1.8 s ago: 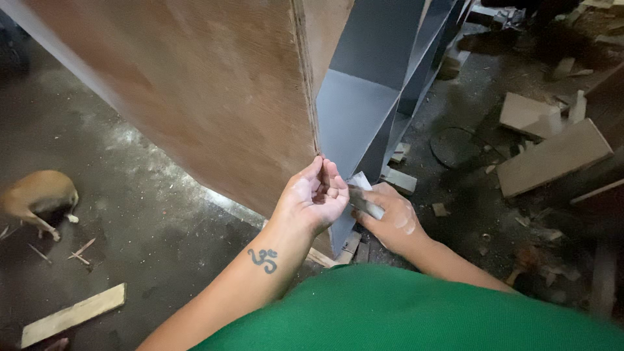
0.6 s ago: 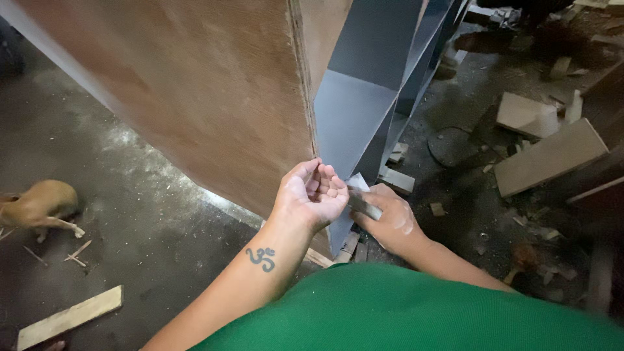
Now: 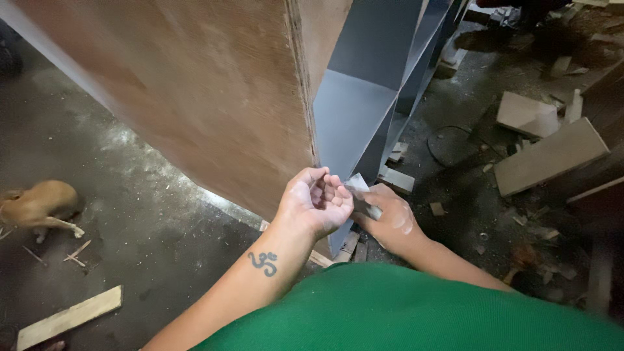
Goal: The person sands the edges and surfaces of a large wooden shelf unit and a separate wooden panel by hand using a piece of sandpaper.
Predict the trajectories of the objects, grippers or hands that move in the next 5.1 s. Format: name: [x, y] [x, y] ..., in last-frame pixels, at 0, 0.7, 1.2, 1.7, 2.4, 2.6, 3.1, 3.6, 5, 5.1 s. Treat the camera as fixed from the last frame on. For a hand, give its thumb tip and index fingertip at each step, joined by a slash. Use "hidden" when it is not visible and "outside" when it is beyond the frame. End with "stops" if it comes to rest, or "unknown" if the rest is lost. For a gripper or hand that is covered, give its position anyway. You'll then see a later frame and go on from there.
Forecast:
right hand: [353, 217]/[352, 195] [354, 223]/[353, 204] [355, 224]/[354, 205] [354, 223]/[356, 207] [354, 223]/[353, 204] [355, 221]/[353, 201] [354, 226]/[352, 204] stops

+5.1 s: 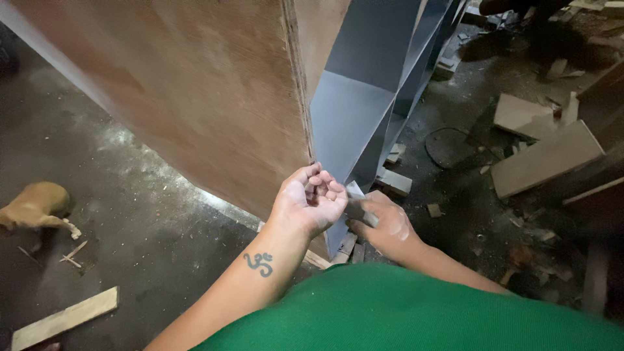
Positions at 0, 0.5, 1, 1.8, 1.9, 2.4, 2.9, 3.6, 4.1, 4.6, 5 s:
left hand: [315, 166]/[315, 171] [312, 165]/[313, 171] [314, 166]/[312, 173] [315, 165]/[310, 175] [314, 166]/[310, 175] [312, 166]/[306, 177] [309, 165]/[302, 182] [312, 159]/[302, 177] [305, 172]/[305, 187] [284, 197]/[283, 192] [260, 159]/[265, 161]

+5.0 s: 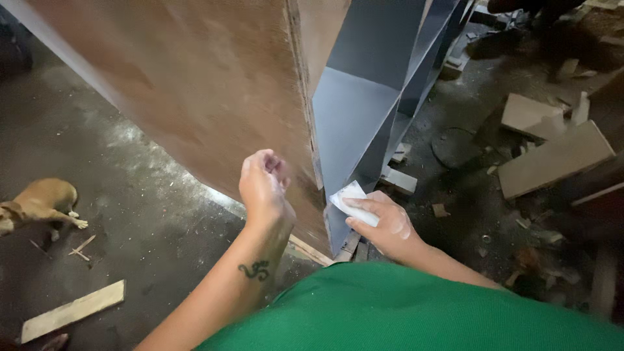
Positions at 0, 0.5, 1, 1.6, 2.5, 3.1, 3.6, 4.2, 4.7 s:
folded piece of sandpaper: [353, 203] [351, 206] [351, 209] [364, 180] [343, 189] [343, 190] [343, 194] [351, 181] [351, 179]
left hand: [264, 155]/[269, 158] [264, 131]/[256, 129] [324, 94]/[247, 55] [320, 97]/[260, 61] [322, 97]/[268, 64] [325, 97]/[272, 70] [322, 102]/[269, 71] [317, 103]/[260, 73] [324, 109]/[263, 66]
right hand: [351, 223]/[347, 203] [350, 226]/[345, 206] [349, 228]/[348, 212] [354, 191]/[364, 161] [334, 195]/[337, 169] [332, 201]/[339, 173] [329, 202]/[333, 176] [340, 198]/[348, 165] [345, 197]/[348, 172]

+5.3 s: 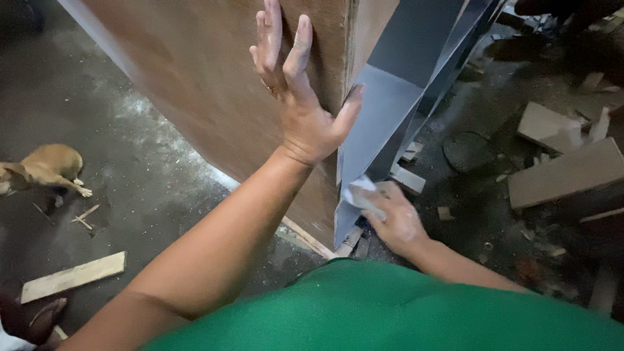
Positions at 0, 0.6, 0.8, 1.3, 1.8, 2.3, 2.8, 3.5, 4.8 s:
folded piece of sandpaper: [363, 196] [370, 193] [357, 166] [359, 164] [355, 154] [356, 157] [355, 152] [369, 112] [391, 152]
left hand: [359, 89]/[304, 36] [353, 86]/[297, 33] [351, 88]/[292, 35] [353, 86]/[294, 33] [354, 84]/[293, 32] [355, 83]/[296, 30] [355, 85]/[296, 32] [330, 88]/[305, 21] [360, 58]/outside
right hand: [364, 209]/[357, 187] [368, 208]/[365, 189] [357, 189]/[359, 168] [360, 188]/[363, 167] [356, 180]/[366, 159] [355, 181]/[353, 158] [355, 181]/[355, 156] [361, 141]/[358, 110] [381, 178]/[385, 166]

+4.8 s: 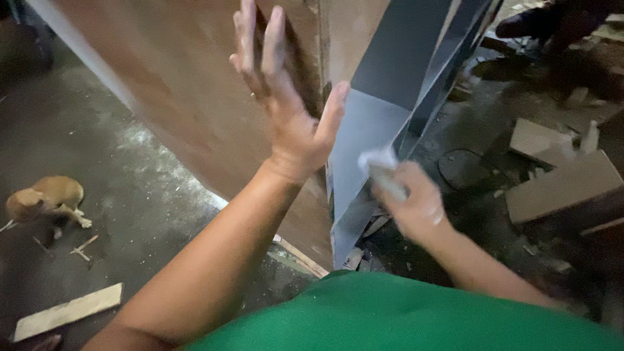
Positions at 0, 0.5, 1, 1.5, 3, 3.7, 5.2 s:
folded piece of sandpaper: [381, 171] [384, 41] [387, 26] [423, 34] [396, 39] [387, 147] [357, 175]
left hand: [343, 90]/[277, 37] [343, 84]/[283, 44] [337, 79]/[280, 37] [348, 83]/[293, 39] [365, 83]/[311, 39] [334, 72]/[296, 15] [341, 105]/[299, 33]
right hand: [374, 197]/[377, 185] [372, 79]/[374, 46] [370, 67]/[371, 33] [426, 16]/outside outside [365, 150]/[406, 118] [357, 198]/[355, 169]

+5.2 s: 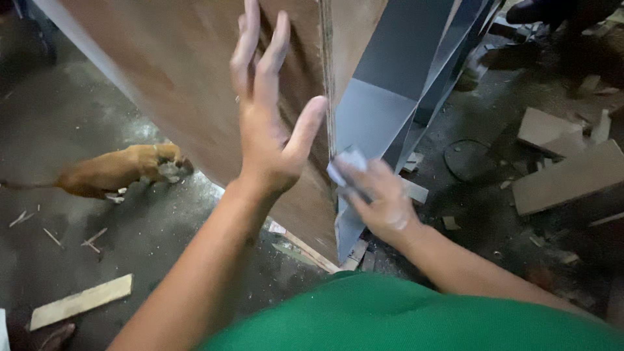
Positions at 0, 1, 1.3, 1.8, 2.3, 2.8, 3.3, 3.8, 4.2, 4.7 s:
folded piece of sandpaper: [349, 173] [403, 224] [414, 225] [412, 227] [413, 219] [424, 228] [424, 221] [423, 225] [416, 221] [423, 222]
left hand: [327, 103]/[282, 34] [387, 211]/[387, 217] [402, 211]/[401, 220] [401, 210]/[402, 221] [388, 210]/[369, 209] [403, 210]/[397, 206] [407, 209]/[404, 205] [425, 215]/[426, 202] [410, 202]/[410, 194] [421, 209]/[423, 201]
right hand: [349, 196]/[347, 167] [403, 244]/[395, 221] [415, 247]/[408, 224] [415, 246]/[404, 225] [408, 224]/[400, 209] [416, 218]/[407, 218] [431, 212]/[414, 221] [433, 228]/[419, 226] [428, 233]/[416, 224] [424, 234]/[418, 227]

